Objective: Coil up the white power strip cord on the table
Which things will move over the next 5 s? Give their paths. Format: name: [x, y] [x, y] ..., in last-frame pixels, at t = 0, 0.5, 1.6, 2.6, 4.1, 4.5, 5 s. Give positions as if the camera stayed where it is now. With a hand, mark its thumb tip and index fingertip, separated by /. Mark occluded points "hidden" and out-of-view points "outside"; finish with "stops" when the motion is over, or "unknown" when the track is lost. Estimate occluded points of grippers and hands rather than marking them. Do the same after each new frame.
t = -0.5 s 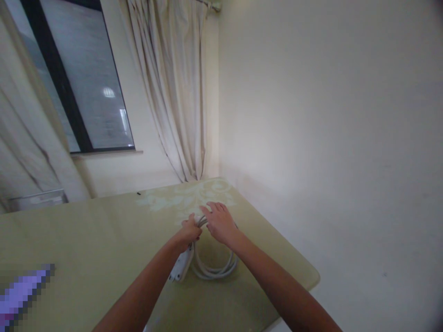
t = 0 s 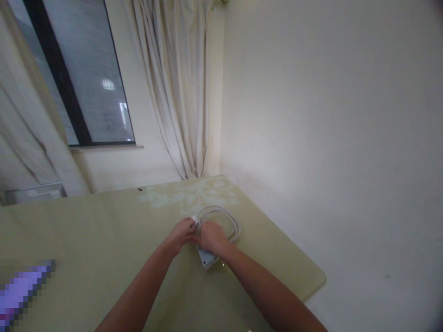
white power strip with cord: [207, 255] [232, 212] [233, 216] [233, 216] [231, 213] [227, 224] [223, 206]
left hand: [197, 220]/[193, 219] [179, 243]/[175, 236] [179, 267]/[180, 273] [177, 267]/[183, 273] [186, 260]/[178, 277] [186, 266]/[178, 283] [179, 245]/[172, 258]
right hand: [191, 237]/[198, 233] [218, 211]/[221, 204] [173, 262]/[172, 263] [173, 262]/[164, 257] [220, 211]/[223, 207] [216, 210]/[217, 211] [208, 183]/[209, 188]

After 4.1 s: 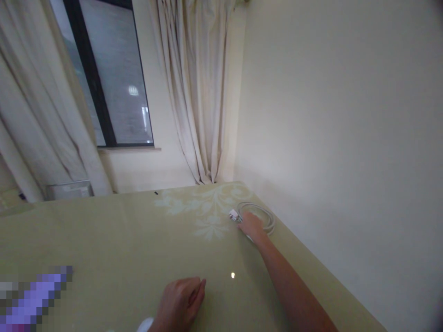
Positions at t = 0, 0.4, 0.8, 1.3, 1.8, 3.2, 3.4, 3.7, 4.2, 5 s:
white power strip with cord: [252, 229] [248, 242] [254, 233] [234, 240] [261, 229] [256, 217] [250, 217] [236, 220] [218, 238] [261, 225]
left hand: [202, 281]/[192, 301] [202, 288]/[192, 308] [196, 266]/[188, 280] [185, 204]/[191, 211] [168, 228]/[171, 219] unknown
right hand: [238, 224]/[242, 219] [234, 223]/[235, 223] [232, 198]/[232, 203] [218, 201]/[217, 204] [245, 200]/[239, 203] [261, 179]/[258, 184] [257, 181]/[259, 184] [241, 185]/[246, 185] [225, 195]/[225, 197] [247, 187]/[243, 193]

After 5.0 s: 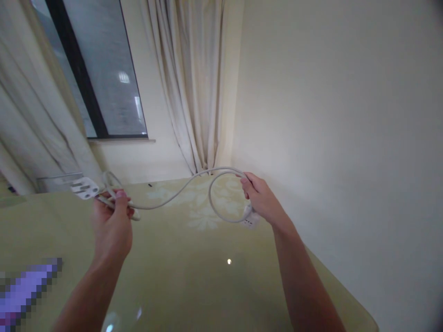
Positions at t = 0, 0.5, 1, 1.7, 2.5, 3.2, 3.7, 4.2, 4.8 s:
white power strip with cord: [251, 217] [254, 214] [250, 207] [296, 208] [217, 210] [152, 211] [151, 214] [159, 227] [161, 191]
right hand: [240, 178]/[237, 184] [272, 164]/[267, 168] [277, 162]/[265, 166] [262, 256]/[256, 254] [234, 223]/[233, 226] [211, 241]/[200, 213] [192, 193]/[196, 204] [188, 220]/[182, 216] [189, 216]/[177, 202]

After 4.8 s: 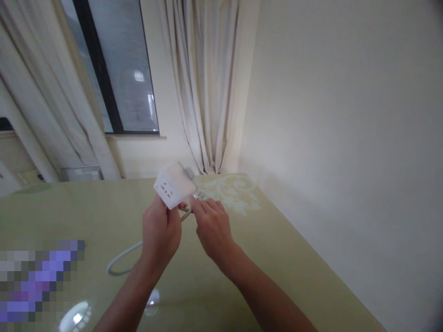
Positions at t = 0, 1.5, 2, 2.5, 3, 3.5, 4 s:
white power strip with cord: [174, 185] [23, 216] [46, 192] [209, 169] [217, 188] [191, 180] [197, 209]
right hand: [198, 212]/[187, 198] [365, 220]/[355, 228] [437, 213]/[431, 225] [218, 188]/[217, 189] [192, 181]/[186, 185] [186, 184]/[187, 178] [202, 193]/[188, 186]

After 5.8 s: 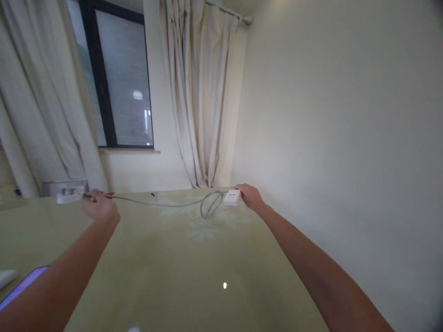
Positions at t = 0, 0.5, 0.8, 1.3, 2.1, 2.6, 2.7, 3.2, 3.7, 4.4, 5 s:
white power strip with cord: [232, 197] [214, 189] [198, 187] [182, 192] [177, 190] [167, 184] [167, 184] [170, 185] [171, 186] [170, 186] [158, 190]
left hand: [114, 180]/[131, 183] [191, 200]/[192, 197] [195, 205]/[194, 205] [191, 202]/[188, 210] [191, 197]/[187, 200] [187, 192]/[180, 199] [188, 192]/[182, 198] [187, 192]/[182, 199] [194, 199]/[189, 196] [186, 196]/[187, 196] [175, 191]/[179, 196]
right hand: [239, 192]/[233, 192] [199, 192]/[200, 193] [188, 201]/[188, 205] [190, 200]/[184, 216] [197, 213]/[189, 204] [197, 209]/[187, 193] [198, 207]/[194, 195] [199, 210]/[197, 197] [198, 215]/[191, 206] [197, 213]/[195, 200] [195, 211]/[194, 202]

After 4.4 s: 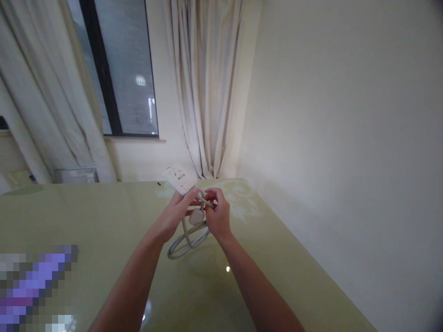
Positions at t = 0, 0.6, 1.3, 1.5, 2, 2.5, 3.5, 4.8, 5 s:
white power strip with cord: [180, 178] [168, 182] [173, 187] [165, 190] [133, 198] [134, 184] [213, 218] [226, 240] [225, 247]
left hand: [198, 189]/[197, 189] [185, 183]/[189, 188] [181, 187]/[189, 191] [173, 189]/[178, 190] [148, 193]/[151, 193] [156, 186]/[158, 186] [204, 212]/[198, 225] [214, 233]/[223, 220] [218, 237]/[225, 238]
right hand: [207, 206]/[205, 193] [205, 204]/[204, 194] [200, 210]/[191, 204] [198, 215]/[190, 213] [228, 200]/[225, 199] [232, 191]/[233, 194] [237, 190]/[238, 189] [243, 191]/[246, 196] [240, 192]/[243, 195]

